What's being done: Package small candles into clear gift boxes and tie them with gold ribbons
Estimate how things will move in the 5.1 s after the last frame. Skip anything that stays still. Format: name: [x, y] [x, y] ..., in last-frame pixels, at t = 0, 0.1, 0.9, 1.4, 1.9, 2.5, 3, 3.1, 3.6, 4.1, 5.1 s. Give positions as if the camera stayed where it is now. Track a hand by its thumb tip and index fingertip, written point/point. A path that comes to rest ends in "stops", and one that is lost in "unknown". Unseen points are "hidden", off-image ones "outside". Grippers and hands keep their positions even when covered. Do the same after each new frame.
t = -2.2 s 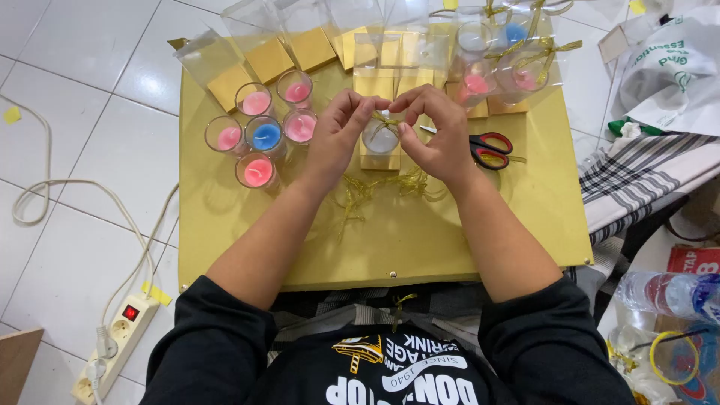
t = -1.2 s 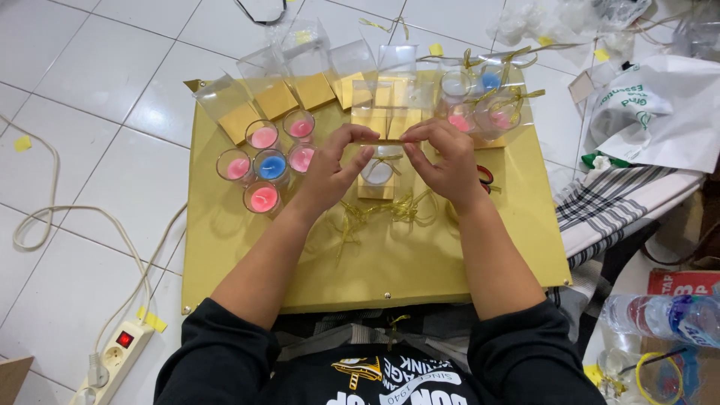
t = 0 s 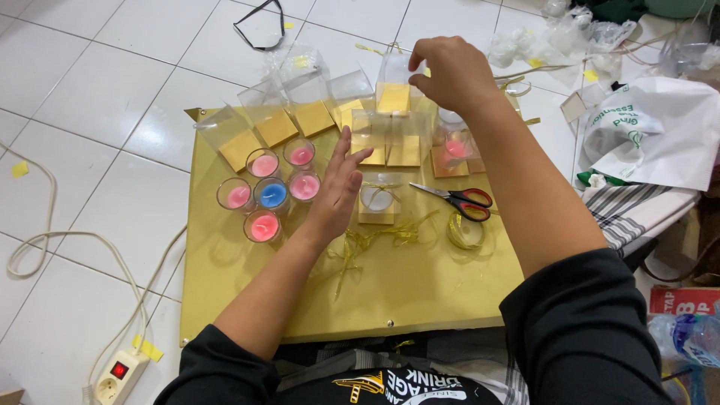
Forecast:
white candle in clear gift box with gold bow: [378, 199] [378, 199] [378, 199] [385, 200] [358, 173] [322, 150] [342, 154] [339, 152] [326, 144] [323, 147] [373, 169]
empty clear box with gold base: [395, 85] [400, 75] [460, 170] [452, 195] [414, 202] [391, 211] [377, 241] stops
empty clear box with gold base: [404, 141] [404, 141] [404, 141] [404, 141] [404, 141] [404, 141] [404, 141] [404, 141] [416, 160] [407, 186] hidden
left hand: [359, 171]/[373, 151] [354, 170]/[371, 151] [379, 197]/[382, 151] [386, 232]/[388, 162] [370, 196]/[340, 133] [330, 166]/[281, 121] [358, 176]/[306, 130] [355, 173]/[302, 132] [337, 162]/[289, 131] [328, 165]/[292, 139] [377, 211]/[344, 143]
right hand: [418, 80]/[419, 70] [425, 73]/[428, 62] [506, 170]/[516, 166] [490, 179]/[488, 177] [443, 187]/[443, 184] [391, 219]/[395, 173] [410, 186]/[422, 160] [416, 177]/[423, 145] [428, 167]/[426, 160] [419, 190]/[416, 185] [376, 200]/[386, 132]

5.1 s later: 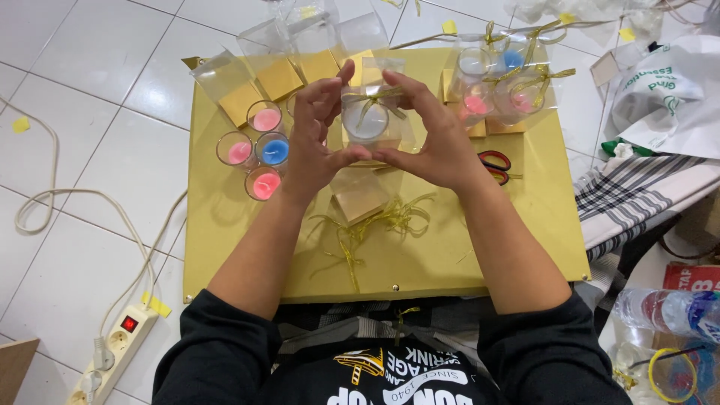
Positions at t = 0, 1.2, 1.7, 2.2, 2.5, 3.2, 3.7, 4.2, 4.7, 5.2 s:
white candle in clear gift box with gold bow: [370, 119] [436, 97] [436, 110] [436, 110] [436, 110] [431, 114] [425, 91] [428, 82] stops
left hand: [373, 165]/[339, 87] [384, 157]/[389, 128] [381, 150]/[386, 133] [378, 142]/[381, 121] [385, 141]/[385, 110] [420, 139]/[428, 84] [411, 104]/[424, 54] [413, 98]/[426, 49] [417, 100]/[431, 47] [451, 88]/[463, 25]
right hand: [374, 155]/[386, 76] [447, 118]/[445, 58] [438, 124]/[451, 60] [459, 115]/[470, 89] [461, 127]/[461, 118] [435, 151]/[433, 140] [427, 158]/[424, 138] [408, 172]/[412, 137] [407, 171]/[411, 141] [412, 166]/[414, 138]

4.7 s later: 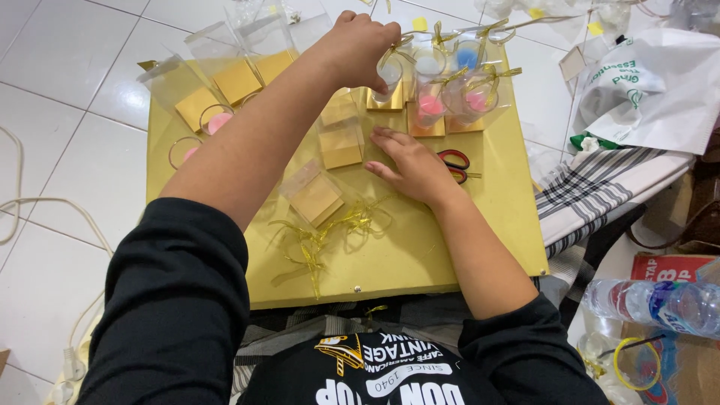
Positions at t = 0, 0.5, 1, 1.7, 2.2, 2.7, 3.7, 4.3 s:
empty clear box with gold base: [313, 194] [313, 194] [313, 194] [311, 197] [325, 191] [332, 180] [330, 187] [322, 186]
left hand: [379, 96]/[389, 44] [400, 81]/[403, 18] [341, 231]/[299, 157] [331, 219]/[297, 171] [333, 220]/[304, 166] [327, 216]/[308, 162] [325, 207]/[322, 165] [292, 212]/[292, 190]
right hand: [370, 165]/[374, 136] [374, 160]/[376, 133] [375, 147]/[373, 142] [337, 211]/[336, 162] [343, 211]/[346, 148] [350, 206]/[362, 140] [346, 191]/[341, 168] [358, 186]/[372, 169]

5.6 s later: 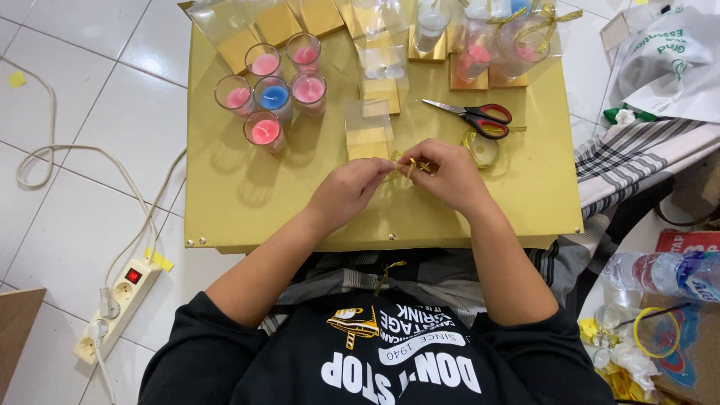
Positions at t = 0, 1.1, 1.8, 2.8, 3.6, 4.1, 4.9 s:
empty clear box with gold base: [368, 132] [383, 129] [381, 138] [378, 134] [374, 140] stops
bunch of gold ribbon ties: [406, 168] [469, 122] [419, 111] stops
left hand: [385, 173]/[392, 167] [376, 159]/[373, 102] [372, 162]/[368, 105] [371, 159]/[354, 98] [329, 136]/[303, 107] [288, 105]/[285, 76] [301, 105]/[286, 71]
right hand: [406, 174]/[404, 162] [472, 142]/[475, 127] [464, 155]/[470, 81] [479, 134]/[477, 130] [354, 92]/[350, 71] [311, 119]/[318, 64] [307, 100]/[302, 45]

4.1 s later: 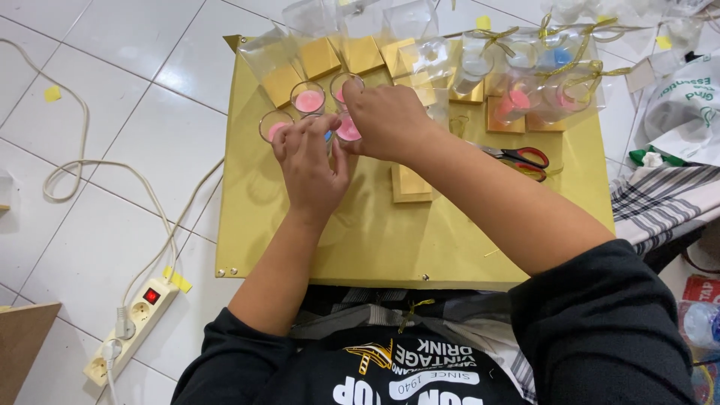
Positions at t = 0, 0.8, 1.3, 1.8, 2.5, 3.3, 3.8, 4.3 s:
pink candle in labelled glass: [349, 127] [355, 116] [407, 110] [441, 95] [433, 106] [434, 111] [428, 120] [424, 121]
left hand: [335, 139]/[337, 113] [347, 140]/[339, 109] [395, 146]/[387, 99] [438, 135]/[421, 85] [417, 131]/[404, 97] [422, 135]/[409, 85] [416, 131]/[409, 83] [414, 131]/[408, 83]
right hand: [350, 149]/[362, 98] [354, 136]/[354, 84] [431, 115]/[432, 54] [430, 123]/[452, 52] [421, 131]/[442, 60] [420, 134]/[445, 68] [425, 137]/[435, 90] [433, 124]/[430, 88]

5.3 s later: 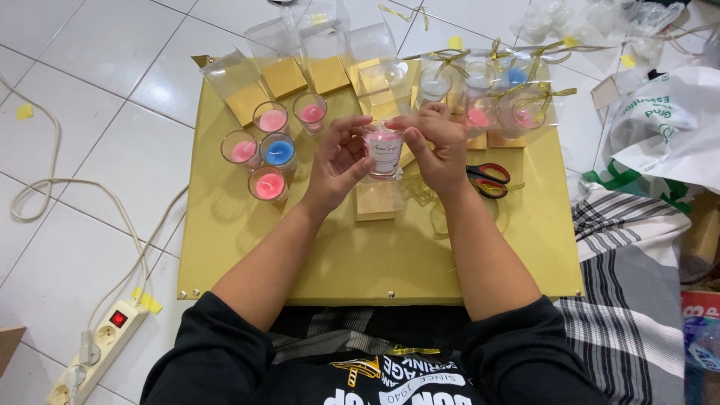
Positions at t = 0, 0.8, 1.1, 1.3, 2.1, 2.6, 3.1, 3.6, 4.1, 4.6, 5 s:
right hand: [407, 131]/[388, 124] [404, 134]/[388, 124] [395, 142]/[389, 121] [404, 136]/[391, 122] [409, 138]/[393, 125] [412, 139]/[394, 127] [412, 140]/[394, 127] [413, 140]/[395, 127] [412, 144]/[393, 129] stops

